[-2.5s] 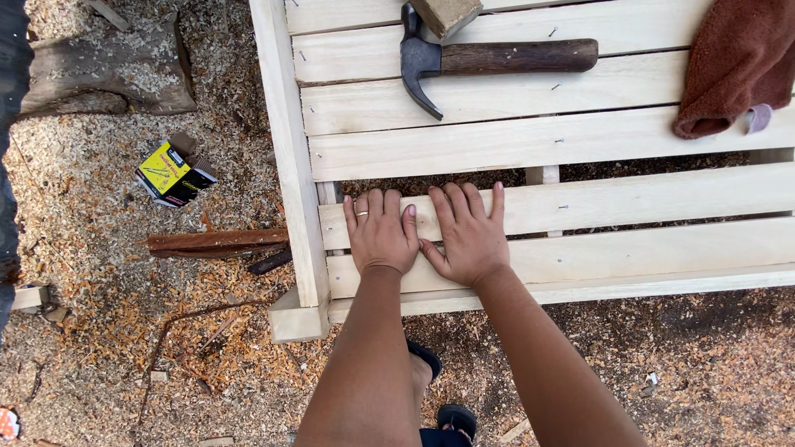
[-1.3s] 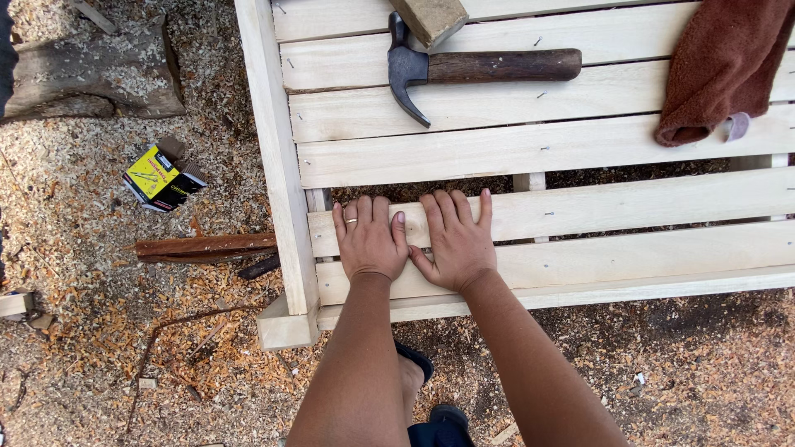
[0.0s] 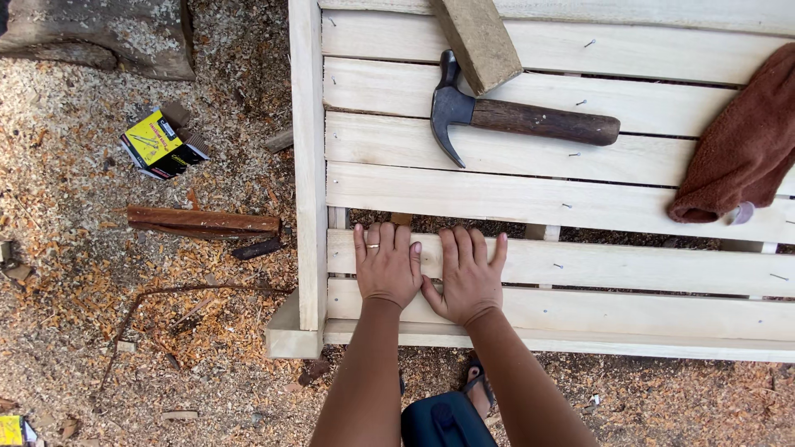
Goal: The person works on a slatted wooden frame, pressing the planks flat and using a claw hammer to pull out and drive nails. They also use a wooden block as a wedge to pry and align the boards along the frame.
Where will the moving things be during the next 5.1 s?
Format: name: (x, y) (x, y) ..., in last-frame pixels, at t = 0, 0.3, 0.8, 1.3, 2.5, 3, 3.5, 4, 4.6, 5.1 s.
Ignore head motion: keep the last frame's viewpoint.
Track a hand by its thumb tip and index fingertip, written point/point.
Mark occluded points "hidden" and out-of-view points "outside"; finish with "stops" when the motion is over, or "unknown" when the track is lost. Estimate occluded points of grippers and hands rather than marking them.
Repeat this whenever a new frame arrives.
claw hammer with wooden handle: (509, 117) (509, 117) (509, 117) (452, 124) (360, 232) (369, 225) (368, 230) (349, 228) (404, 252) (349, 247)
left hand: (421, 246)/(408, 235) (427, 246)/(417, 235) (421, 223)/(413, 215) (416, 213)/(409, 205) (424, 200)/(414, 197) (423, 204)/(418, 199) (424, 204)/(418, 185) (427, 196)/(418, 188) (421, 202)/(414, 169) (296, 222)/(279, 210)
right hand: (427, 278)/(450, 230) (430, 283)/(447, 230) (501, 198)/(496, 157) (482, 155)/(501, 146) (399, 244)/(415, 255) (407, 242)/(428, 254) (402, 240)/(421, 256) (396, 241)/(419, 252) (442, 260)/(439, 281) (380, 256)/(394, 274)

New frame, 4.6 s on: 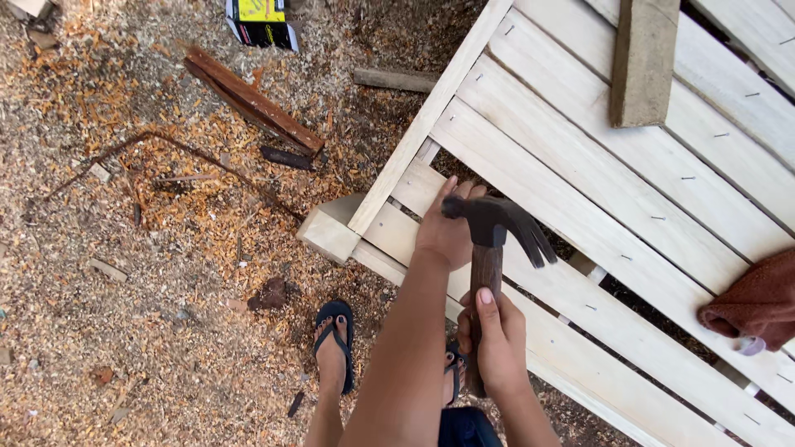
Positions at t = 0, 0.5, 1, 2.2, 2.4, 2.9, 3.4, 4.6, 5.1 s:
claw hammer with wooden handle: (487, 267) (438, 234) (427, 238) (389, 289) (389, 295) (427, 300) (426, 262) (522, 286) (511, 275)
left hand: (479, 228)/(489, 197) (372, 184)/(363, 165) (368, 184)/(366, 159) (374, 181)/(368, 190) (372, 184)/(366, 191) (369, 191)/(362, 207) (373, 192)/(369, 205) (368, 179)/(362, 178) (412, 239)/(409, 213)
right hand: (486, 290)/(466, 306) (429, 255)/(427, 278) (417, 257)/(417, 284) (375, 308)/(385, 329) (377, 313)/(382, 330) (410, 319)/(405, 330) (413, 283)/(414, 304) (506, 293)/(491, 307) (496, 282)/(483, 299)

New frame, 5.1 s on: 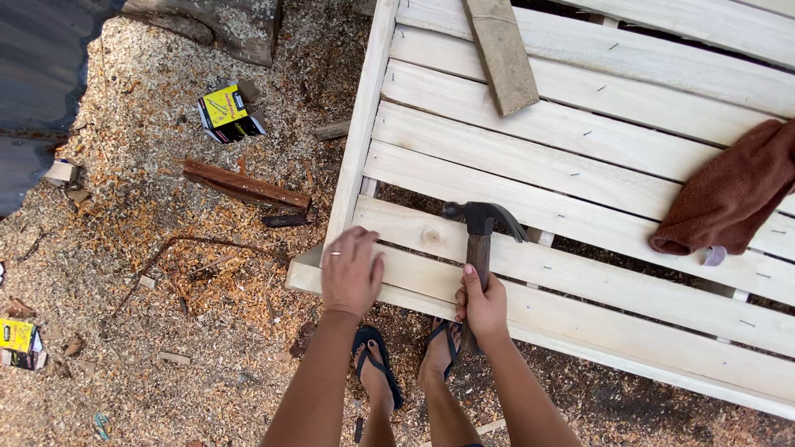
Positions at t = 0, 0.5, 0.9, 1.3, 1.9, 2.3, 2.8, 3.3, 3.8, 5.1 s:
claw hammer with wooden handle: (478, 255) (477, 243) (475, 242) (478, 242) (478, 255) (467, 266) (463, 270) (467, 278) (536, 232) (544, 222)
tapered wooden wedge block: (501, 52) (501, 52) (501, 52) (501, 52) (501, 52) (501, 52) (501, 52) (501, 52) (501, 52) (389, 148)
left hand: (382, 252)/(373, 232) (418, 320)/(409, 242) (388, 280)/(414, 239) (387, 293)/(416, 241) (391, 311)/(410, 251) (388, 306)/(408, 254) (392, 309)/(408, 257) (408, 262)/(405, 247) (494, 142)/(452, 125) (380, 214)/(333, 197)
right hand: (467, 266)/(464, 283) (466, 256)/(462, 275) (463, 254)/(463, 271) (462, 255)/(464, 271) (458, 270)/(463, 284) (446, 278)/(448, 290) (445, 286)/(451, 295) (448, 295)/(450, 308) (509, 241)/(510, 256) (524, 235)/(530, 247)

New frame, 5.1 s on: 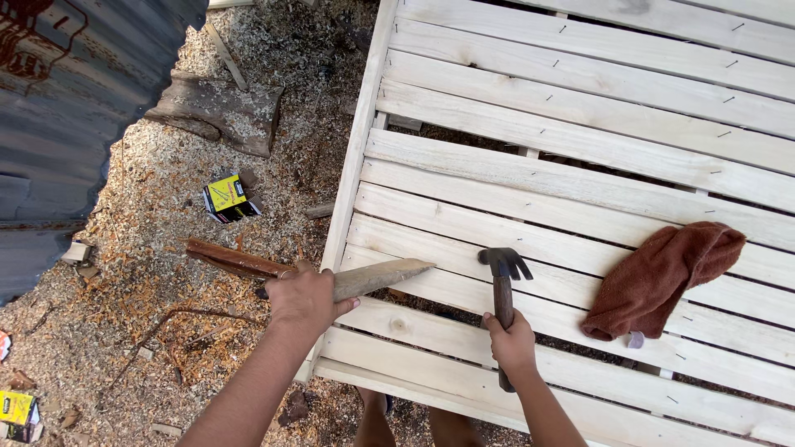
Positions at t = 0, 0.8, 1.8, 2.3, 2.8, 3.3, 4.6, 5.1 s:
claw hammer with wooden handle: (503, 302) (476, 317) (437, 314) (433, 316) (480, 315) (489, 264) (440, 248) (441, 264)
tapered wooden wedge block: (354, 282) (351, 280) (351, 269) (356, 263) (389, 241) (367, 232) (392, 235) (394, 247)
left hand: (357, 306)/(319, 290) (349, 308)/(318, 280) (364, 292)/(317, 280) (366, 287)/(322, 273) (406, 257)/(382, 242) (416, 230)/(360, 206) (429, 233)/(387, 226) (426, 244)/(389, 233)
right hand: (486, 314)/(492, 323) (464, 337)/(474, 342) (431, 321)/(426, 342) (428, 318)/(420, 341) (463, 325)/(464, 340) (489, 289)/(478, 293) (443, 280)/(454, 295) (432, 292)/(449, 289)

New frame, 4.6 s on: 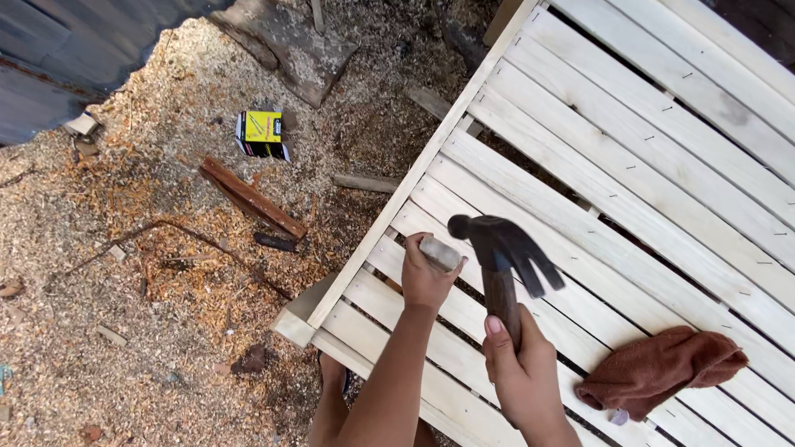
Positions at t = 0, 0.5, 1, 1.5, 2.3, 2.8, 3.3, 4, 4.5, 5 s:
claw hammer with wooden handle: (501, 296) (489, 309) (474, 298) (515, 270) (509, 278) (515, 300) stops
tapered wooden wedge block: (439, 255) (432, 266) (425, 261) (424, 269) (432, 284) (436, 301) stops
pale wooden slat: (559, 379) (559, 379) (559, 379) (559, 379) (559, 379) (509, 367) (502, 369) (505, 368) (504, 367) (514, 375)
left hand: (467, 263)/(429, 240) (459, 271)/(428, 247) (452, 267)/(420, 245) (444, 282)/(410, 246) (417, 302)/(401, 261) (437, 325)/(454, 310) (447, 319)/(460, 297) (445, 323)/(457, 303) (443, 324)/(457, 304) (437, 326)/(449, 306)
right hand: (489, 324)/(489, 340) (470, 329)/(481, 330) (463, 325)/(469, 328) (507, 298)/(528, 293) (497, 307)/(521, 294) (446, 314)/(465, 296) (452, 315)/(467, 300) (452, 320)/(465, 305) (452, 321)/(464, 306) (444, 324)/(457, 309)

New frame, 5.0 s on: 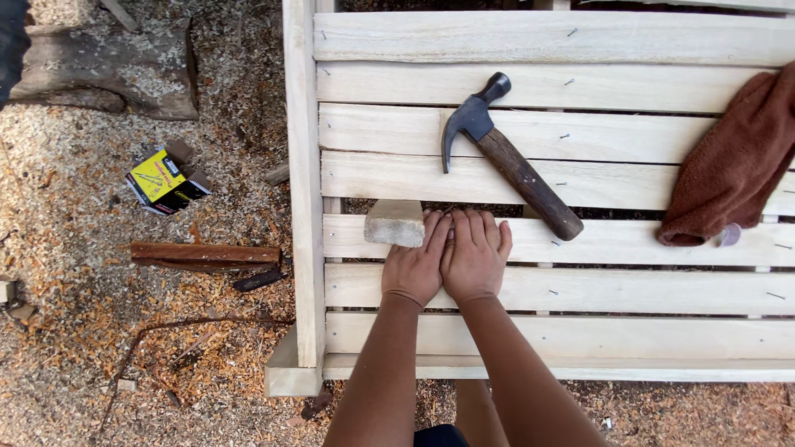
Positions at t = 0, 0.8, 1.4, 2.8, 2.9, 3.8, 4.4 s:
claw hammer with wooden handle: (509, 156) (509, 156) (509, 156) (489, 169) (496, 215) (381, 250) (383, 249)
pale wooden slat: (550, 241) (585, 251) (546, 235) (578, 237) (560, 235) (527, 228) (531, 228)
left hand: (446, 243)/(446, 214) (436, 253)/(438, 228) (442, 248)/(444, 220) (429, 247)/(443, 210) (431, 246)/(445, 209) (453, 227)/(456, 193) (451, 223)/(458, 192)
right hand: (451, 236)/(455, 211) (445, 242)/(449, 218) (448, 237)/(453, 213) (501, 211)/(518, 198) (500, 266)/(495, 261) (403, 280)/(423, 271) (403, 277)/(421, 270)

